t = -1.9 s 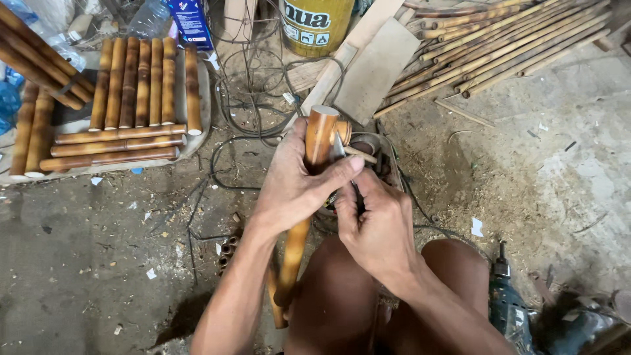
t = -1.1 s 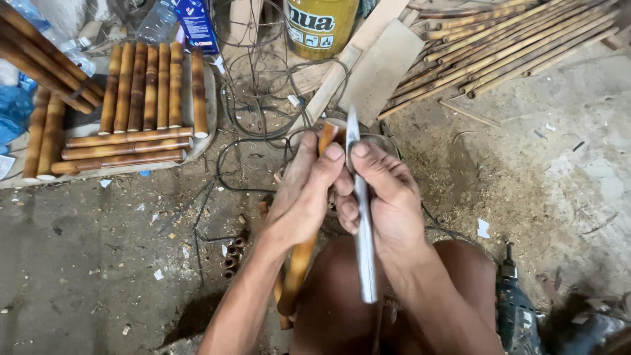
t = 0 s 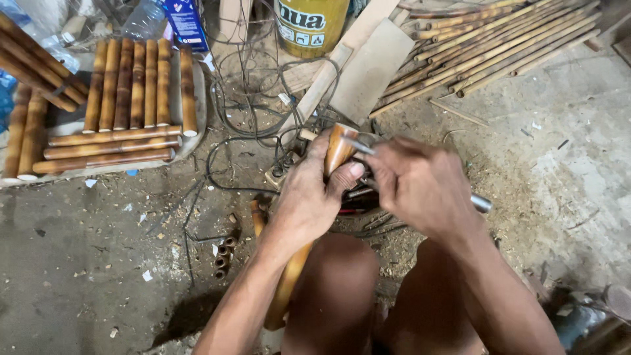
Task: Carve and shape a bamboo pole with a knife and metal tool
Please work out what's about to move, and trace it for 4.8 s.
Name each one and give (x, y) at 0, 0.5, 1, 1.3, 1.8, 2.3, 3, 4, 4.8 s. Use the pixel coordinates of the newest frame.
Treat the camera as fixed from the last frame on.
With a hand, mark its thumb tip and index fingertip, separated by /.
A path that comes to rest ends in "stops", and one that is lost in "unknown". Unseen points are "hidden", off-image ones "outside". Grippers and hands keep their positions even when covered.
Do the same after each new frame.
bamboo pole with side stubs: (308, 227) (309, 229) (307, 225) (308, 223) (304, 222) (279, 172) (267, 160) (314, 211) (286, 203)
metal-handled carving knife: (414, 172) (410, 176) (410, 175) (411, 167) (404, 165) (406, 171) (387, 210) (392, 161) (412, 170)
left hand: (360, 165)/(339, 134) (361, 164)/(338, 129) (352, 174)/(335, 130) (352, 169)/(332, 122) (345, 169)/(324, 123) (342, 175)/(351, 132) (238, 75)/(270, 77) (357, 160)/(353, 145) (374, 167)/(321, 150)
right hand: (377, 157)/(374, 167) (374, 162)/(367, 176) (370, 161)/(371, 174) (373, 148)/(370, 167) (369, 148)/(371, 166) (366, 148)/(384, 183) (381, 211)/(391, 210) (364, 146)/(355, 140) (387, 155)/(382, 149)

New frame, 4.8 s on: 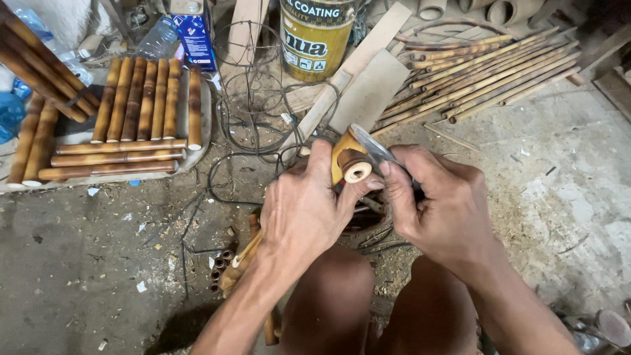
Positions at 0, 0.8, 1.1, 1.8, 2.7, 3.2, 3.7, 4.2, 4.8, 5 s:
bamboo pole with side stubs: (293, 209) (275, 212) (272, 213) (256, 218) (244, 223) (252, 214) (269, 215) (272, 216) (278, 228) (274, 229)
metal-handled carving knife: (408, 178) (400, 178) (396, 178) (402, 170) (418, 172) (394, 175) (399, 180) (400, 180) (395, 176) (388, 185)
left hand: (374, 177)/(326, 162) (370, 178)/(314, 166) (365, 178)/(312, 162) (372, 194)/(315, 169) (363, 190)/(313, 156) (343, 183)/(297, 173) (356, 191)/(315, 171) (356, 191)/(320, 173) (357, 196)/(336, 185) (354, 210)/(334, 178)
right hand: (386, 165)/(382, 160) (380, 165)/(380, 162) (377, 169)/(376, 165) (377, 161)/(389, 182) (398, 172)/(392, 188) (371, 176)/(346, 159) (366, 190)/(347, 170) (360, 189)/(338, 168) (369, 184)/(342, 172) (374, 187)/(348, 174)

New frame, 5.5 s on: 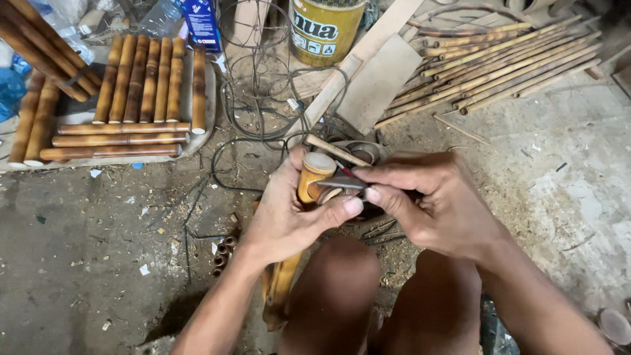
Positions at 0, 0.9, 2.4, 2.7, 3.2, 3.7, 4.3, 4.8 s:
bamboo pole with side stubs: (296, 239) (301, 232) (306, 219) (306, 222) (303, 222) (305, 223) (306, 222) (308, 227)
metal-handled carving knife: (396, 190) (422, 180) (395, 190) (392, 197) (394, 199) (400, 199) (413, 194) (426, 192)
left hand: (355, 204)/(341, 170) (360, 177)/(347, 158) (349, 174)/(345, 139) (359, 182)/(353, 152) (355, 172)/(340, 165) (356, 173)/(363, 158) (363, 169)/(365, 160) (368, 171)/(359, 175)
right hand: (369, 194)/(351, 176) (384, 168)/(383, 147) (370, 188)/(368, 166) (360, 192)/(360, 173) (362, 186)/(368, 168) (365, 187)/(373, 170) (379, 183)/(385, 164) (384, 183)/(388, 162)

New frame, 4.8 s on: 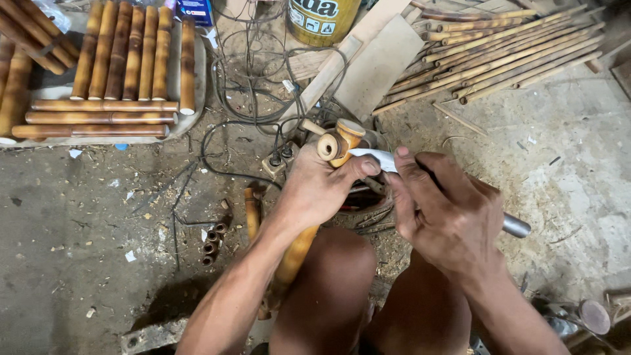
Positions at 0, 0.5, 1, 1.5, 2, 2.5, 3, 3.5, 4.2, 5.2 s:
metal-handled carving knife: (437, 188) (426, 192) (400, 201) (398, 197) (389, 196) (386, 205) (388, 205) (404, 178) (394, 183) (399, 179)
left hand: (372, 162)/(363, 166) (375, 160)/(376, 159) (377, 164)/(361, 172) (379, 157)/(357, 146) (367, 153)/(346, 149) (374, 165)/(364, 152) (352, 153)/(351, 159) (353, 161)/(352, 128) (368, 154)/(351, 123) (370, 162)/(355, 158)
right hand: (391, 177)/(396, 154) (390, 175)/(397, 156) (382, 186)/(381, 199) (389, 188)/(388, 198) (381, 184)/(381, 207) (366, 197)/(365, 205) (372, 193)/(374, 210) (387, 163)/(372, 158) (366, 172)/(366, 161) (376, 165)/(381, 154)

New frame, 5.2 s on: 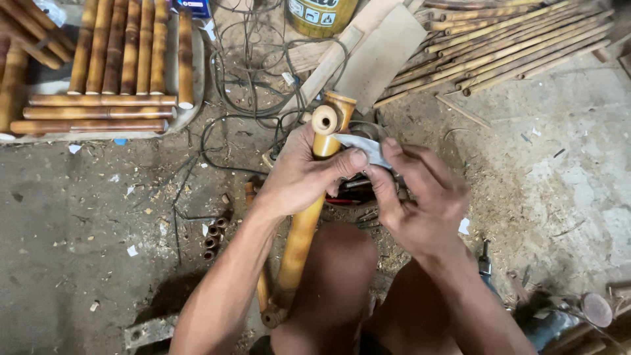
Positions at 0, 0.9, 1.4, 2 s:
metal-handled carving knife: (399, 174) (409, 174) (393, 196) (389, 200)
left hand: (369, 156)/(354, 152) (332, 138)/(334, 162) (354, 159)/(350, 167) (352, 158)/(346, 146)
right hand: (375, 159)/(380, 148) (385, 160)/(391, 152) (363, 180)/(365, 170) (366, 181)/(367, 171)

